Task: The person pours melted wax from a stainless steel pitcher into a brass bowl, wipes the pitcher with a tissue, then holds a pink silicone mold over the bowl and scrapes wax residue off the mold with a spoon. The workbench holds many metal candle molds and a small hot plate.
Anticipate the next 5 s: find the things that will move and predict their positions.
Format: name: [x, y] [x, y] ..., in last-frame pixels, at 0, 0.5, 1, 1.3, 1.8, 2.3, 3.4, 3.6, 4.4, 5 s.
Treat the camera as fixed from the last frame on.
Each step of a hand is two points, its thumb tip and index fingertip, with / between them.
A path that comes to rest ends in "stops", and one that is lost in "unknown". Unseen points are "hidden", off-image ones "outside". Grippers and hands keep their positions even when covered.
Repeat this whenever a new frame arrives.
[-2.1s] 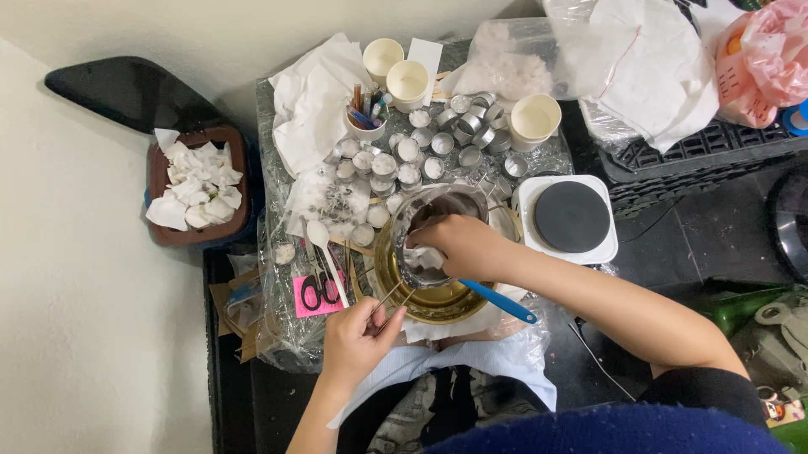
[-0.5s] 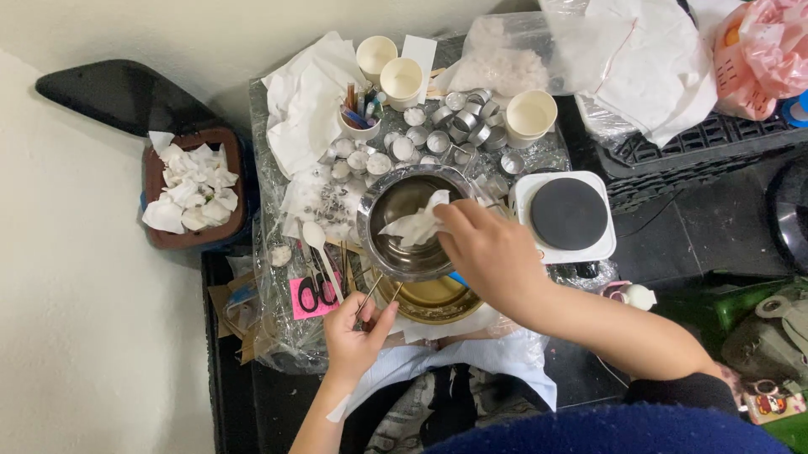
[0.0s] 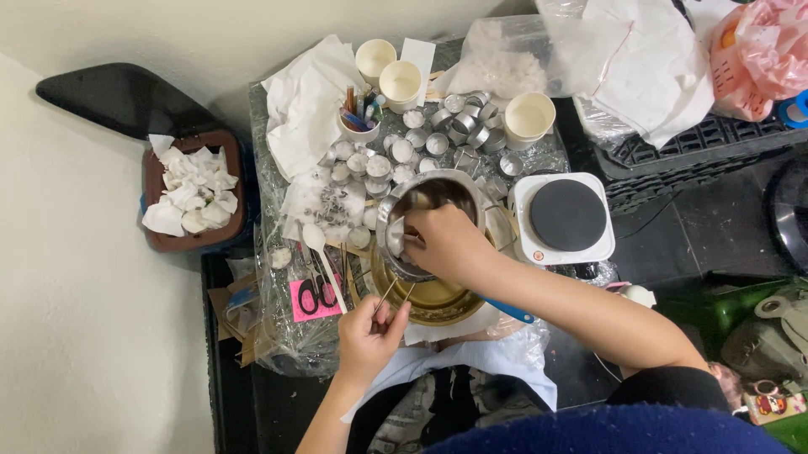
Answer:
stainless steel pitcher: [429, 224] [423, 220] [416, 217] [393, 214] [400, 219] [405, 219] [413, 222] stops
crumpled white tissue: [398, 236] [416, 226] [432, 209] [464, 203] [542, 180] [512, 193] [487, 218] [481, 217] [487, 219] [476, 229]
left hand: [407, 306]/[381, 324] [412, 303]/[394, 314] [404, 298]/[386, 309] [390, 298]/[365, 318] [388, 308]/[359, 326] [391, 304]/[359, 327] [393, 306]/[364, 328] stops
right hand: [410, 242]/[416, 234] [412, 233]/[407, 229] [434, 220]/[428, 220] [470, 218]/[469, 223] [542, 194]/[524, 179] [515, 208]/[502, 209] [495, 230]/[484, 206] [492, 231]/[483, 214] [489, 227]/[477, 204] [478, 238]/[478, 219]

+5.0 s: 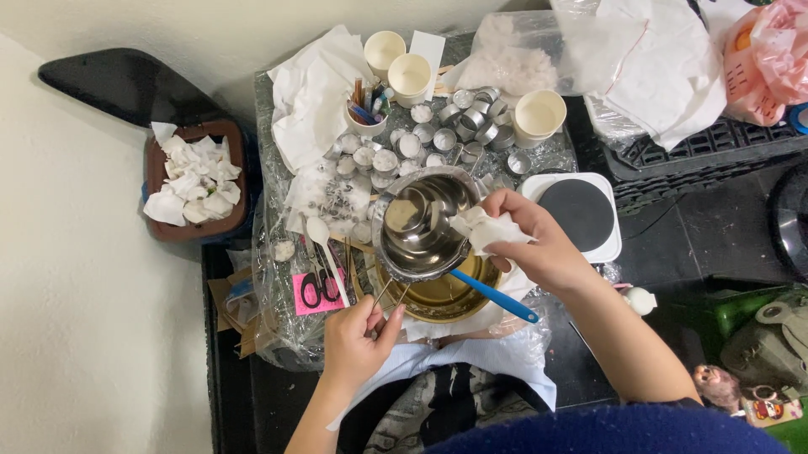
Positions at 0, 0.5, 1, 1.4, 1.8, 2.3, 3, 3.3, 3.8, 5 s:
stainless steel pitcher: [428, 223] [425, 225] [428, 227] [430, 232] [426, 229] [440, 223] [454, 228] [451, 225] [454, 226] [544, 190]
crumpled white tissue: [489, 231] [463, 230] [406, 239] [405, 240] [450, 260] [487, 233] [473, 255] [530, 245] [471, 255] [625, 232]
left hand: [403, 309]/[371, 329] [400, 309]/[368, 329] [406, 313]/[375, 333] [408, 317]/[375, 336] [398, 313]/[367, 332] [411, 305]/[380, 326] [419, 305]/[389, 326] [416, 301]/[384, 325] [418, 303]/[389, 327] [498, 259]/[463, 266]
right hand: [490, 240]/[491, 221] [465, 239]/[459, 210] [430, 228]/[421, 207] [414, 233]/[410, 222] [468, 254]/[448, 241] [515, 233]/[496, 209] [482, 258]/[471, 237] [531, 251]/[529, 223] [479, 261]/[481, 236] [623, 236]/[648, 220]

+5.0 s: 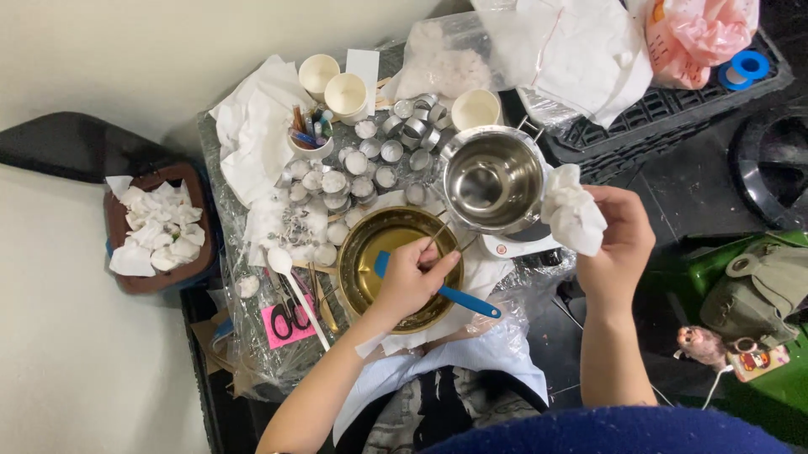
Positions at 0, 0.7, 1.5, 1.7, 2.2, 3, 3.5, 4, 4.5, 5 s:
stainless steel pitcher: [494, 180] [531, 194] [213, 160] [209, 168] [198, 201] [261, 139] stops
crumpled white tissue: [572, 209] [604, 222] [304, 147] [260, 160] [216, 218] [161, 247] stops
blue silicone spatula: [452, 294] [452, 294] [452, 294] [452, 294] [452, 294] [452, 294] [452, 294] [452, 294] [452, 294] [453, 252]
left hand: [456, 255]/[423, 268] [487, 257]/[456, 260] [238, 227]/[227, 255] [234, 224]/[226, 252] [218, 259]/[203, 273] [145, 286]/[139, 289] [213, 282]/[182, 274] [227, 300]/[204, 284] [355, 312]/[330, 296] [373, 319]/[359, 312]
right hand: [564, 214]/[584, 195] [598, 224]/[623, 207] [315, 158]/[301, 137] [262, 165]/[253, 151] [211, 216]/[202, 209] [199, 258]/[184, 235] [213, 247]/[192, 229] [229, 245]/[194, 224] [486, 302]/[476, 260] [496, 236]/[491, 229]

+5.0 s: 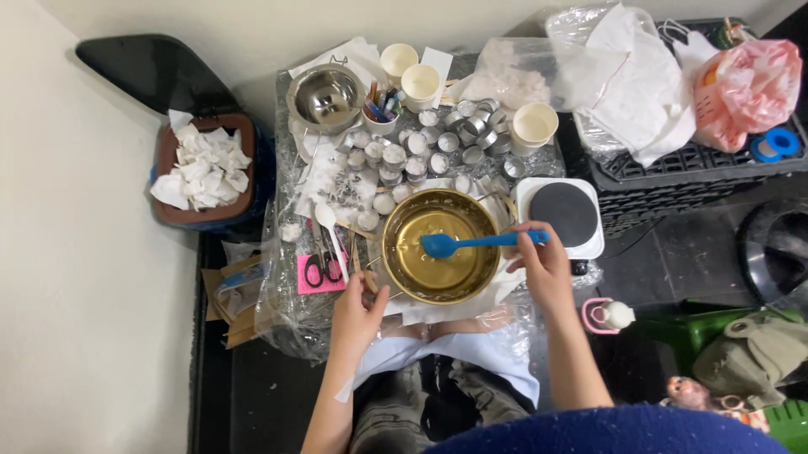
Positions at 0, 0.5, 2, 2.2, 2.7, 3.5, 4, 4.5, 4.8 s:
blue silicone spatula: [482, 241] [473, 260] [500, 270] [497, 267] [496, 268] [520, 271] [491, 264] stops
pink silicone mold: [322, 272] [322, 272] [322, 272] [327, 271] [323, 271] [311, 259] [371, 263] [410, 265] [423, 265]
left hand: [387, 289]/[375, 280] [371, 277]/[385, 273] [314, 273]/[305, 273] [313, 276]/[303, 278] [302, 271]/[297, 270] [279, 270]/[281, 253] [334, 266]/[342, 248] [376, 261]/[385, 245] [392, 262]/[398, 245]
right hand: [523, 238]/[519, 231] [514, 255]/[512, 256] [540, 278]/[541, 275] [537, 274]/[538, 272] [536, 273]/[536, 272] [561, 279]/[557, 274] [532, 276]/[530, 268] [485, 268]/[491, 253] [459, 259]/[460, 254]

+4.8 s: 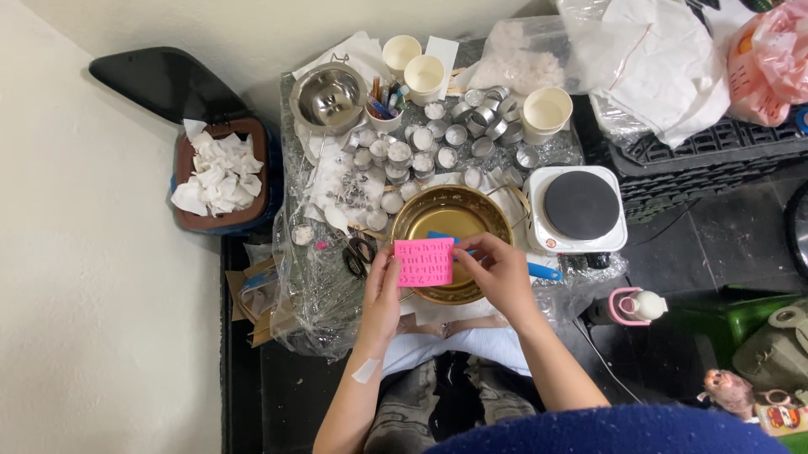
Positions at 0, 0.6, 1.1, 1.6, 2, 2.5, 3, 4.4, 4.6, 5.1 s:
blue silicone spatula: [480, 256] [480, 256] [480, 256] [480, 256] [480, 256] [480, 256] [480, 256] [506, 254] [531, 247] [519, 245]
pink silicone mold: [424, 262] [424, 262] [427, 263] [452, 259] [461, 269] [453, 257] [430, 251] [403, 242] [414, 244] [432, 246]
left hand: [394, 262]/[400, 244] [396, 263]/[403, 249] [401, 265]/[408, 250] [427, 258]/[417, 250] [454, 274]/[444, 244] [432, 257]/[416, 226] [414, 264]/[416, 248] [358, 253]/[393, 234] [382, 253]/[406, 232] [406, 248]/[430, 235]
right hand: [458, 254]/[460, 249] [454, 257]/[456, 248] [474, 254]/[466, 240] [470, 261]/[473, 252] [465, 271]/[463, 258] [480, 248]/[472, 241] [487, 255]/[488, 237] [555, 266]/[551, 257] [587, 262]/[583, 253] [562, 257]/[564, 244]

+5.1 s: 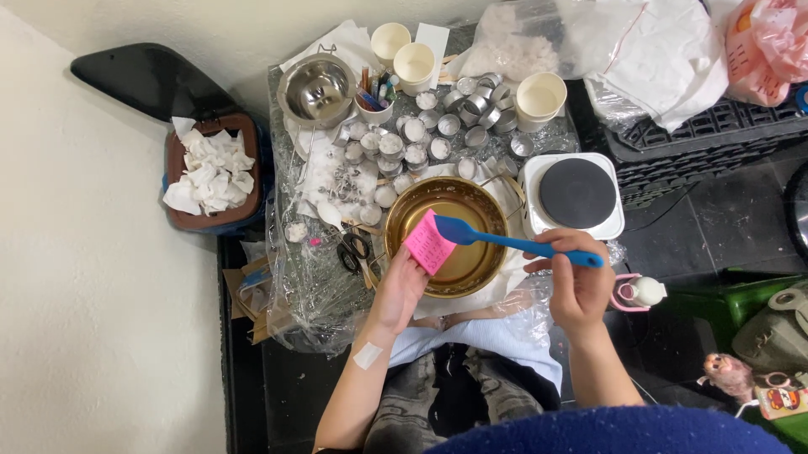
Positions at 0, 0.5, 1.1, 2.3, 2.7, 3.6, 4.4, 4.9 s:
blue silicone spatula: [515, 242] [514, 251] [509, 241] [504, 245] [519, 239] [493, 245] stops
pink silicone mold: [429, 242] [397, 236] [414, 242] [408, 239] [413, 244] [390, 237] [379, 248] [345, 247]
white plastic spoon: [343, 235] [343, 235] [343, 235] [343, 235] [343, 235] [343, 235] [343, 235] [348, 286]
left hand: [403, 245]/[427, 231] [386, 249]/[394, 244] [392, 244]/[404, 235] [385, 245]/[398, 234] [387, 246]/[402, 237] [358, 239]/[378, 229] [346, 251]/[368, 239] [313, 256]/[332, 241]
right hand: [560, 252]/[562, 239] [555, 246]/[555, 240] [560, 242]/[559, 233] [561, 243]/[557, 236] [563, 243]/[563, 235] [430, 334]/[421, 318] [384, 308]/[370, 281] [374, 312]/[372, 296]

